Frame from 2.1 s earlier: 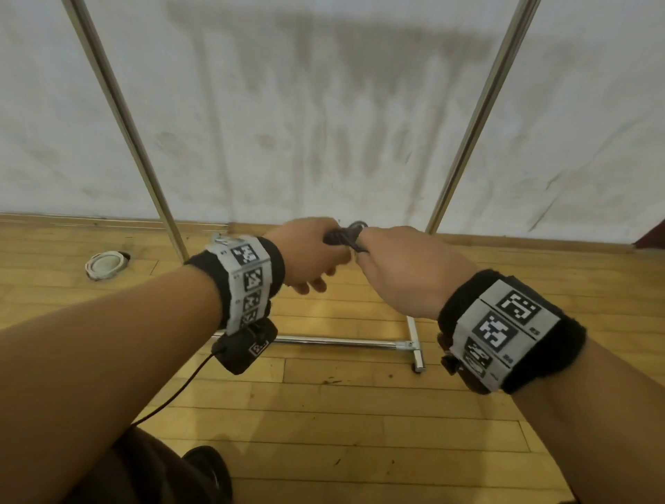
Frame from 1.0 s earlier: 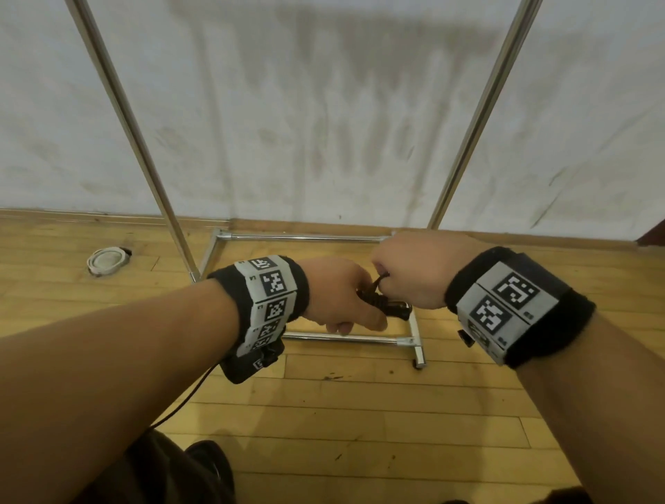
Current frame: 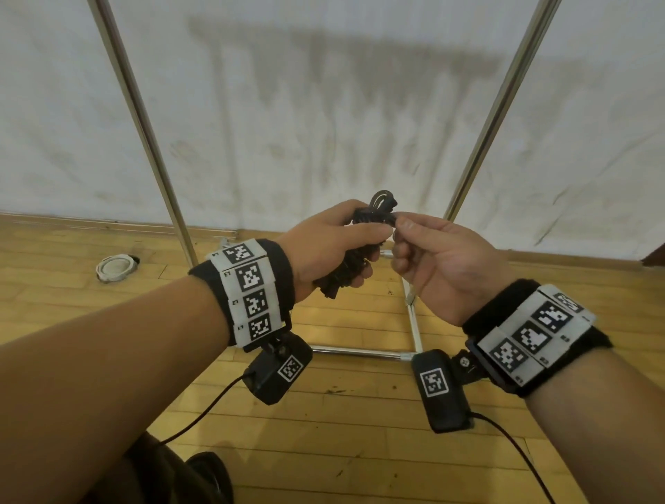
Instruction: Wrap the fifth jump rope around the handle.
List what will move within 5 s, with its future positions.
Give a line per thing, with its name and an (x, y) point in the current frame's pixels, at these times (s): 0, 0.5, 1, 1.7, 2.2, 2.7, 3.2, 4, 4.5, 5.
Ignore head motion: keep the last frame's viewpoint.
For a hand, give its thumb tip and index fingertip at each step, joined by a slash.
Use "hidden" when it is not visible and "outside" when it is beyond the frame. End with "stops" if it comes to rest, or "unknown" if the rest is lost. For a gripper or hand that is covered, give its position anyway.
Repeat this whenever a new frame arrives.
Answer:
black jump rope: (356, 253) (369, 257) (343, 217) (373, 248) (389, 238) (366, 270) (368, 269) (383, 261) (387, 268) (405, 243)
left hand: (385, 232)/(384, 227) (366, 272)/(361, 245) (351, 229)/(352, 226) (380, 213)/(385, 244) (378, 223)/(386, 226) (367, 231)/(374, 231) (382, 232)/(382, 227) (376, 220)/(382, 216) (383, 220)/(386, 217) (378, 201)/(381, 204)
right hand: (399, 225)/(385, 217) (411, 207)/(407, 205) (385, 228)/(377, 226) (402, 225)/(392, 213) (399, 225)/(389, 201) (397, 237)/(390, 224) (406, 238)/(394, 226) (406, 226)/(401, 214) (405, 229)/(396, 220) (421, 183)/(420, 176)

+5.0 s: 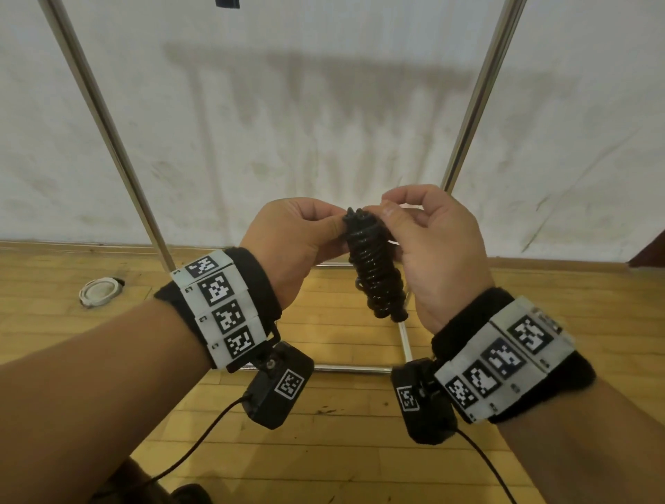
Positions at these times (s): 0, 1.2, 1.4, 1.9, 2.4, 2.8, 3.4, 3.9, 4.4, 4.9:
black jump rope: (375, 265) (366, 249) (355, 259) (355, 254) (359, 249) (363, 249) (371, 253) (353, 264) (339, 275) (363, 261)
left hand: (347, 222)/(350, 225) (343, 248)/(343, 256) (337, 260)/(343, 267) (338, 243)/(341, 256) (335, 243)/(344, 249) (338, 242)/(331, 250) (337, 236)/(332, 243) (333, 244)/(329, 261) (318, 243)/(305, 251) (325, 224)/(325, 236)
right hand: (386, 205)/(385, 197) (350, 254)/(359, 232) (340, 270)/(352, 240) (347, 266)/(353, 241) (349, 260)/(353, 228) (347, 258)/(355, 232) (354, 266)/(368, 249) (335, 261)/(330, 261) (317, 278)/(318, 265) (339, 261)/(340, 258)

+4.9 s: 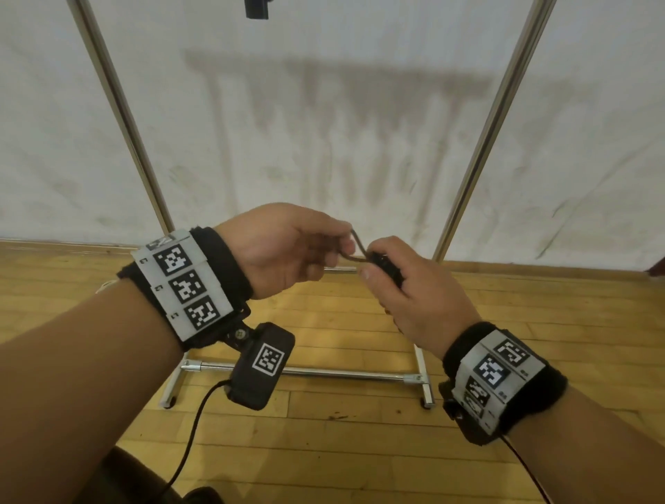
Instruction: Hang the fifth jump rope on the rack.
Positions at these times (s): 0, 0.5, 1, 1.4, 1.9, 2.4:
black jump rope: (387, 269) (340, 281) (213, 98) outside outside outside
left hand: (349, 232)/(350, 244) (344, 202)/(357, 195) outside outside outside outside
right hand: (363, 269)/(363, 266) (349, 215)/(319, 228) outside outside outside outside

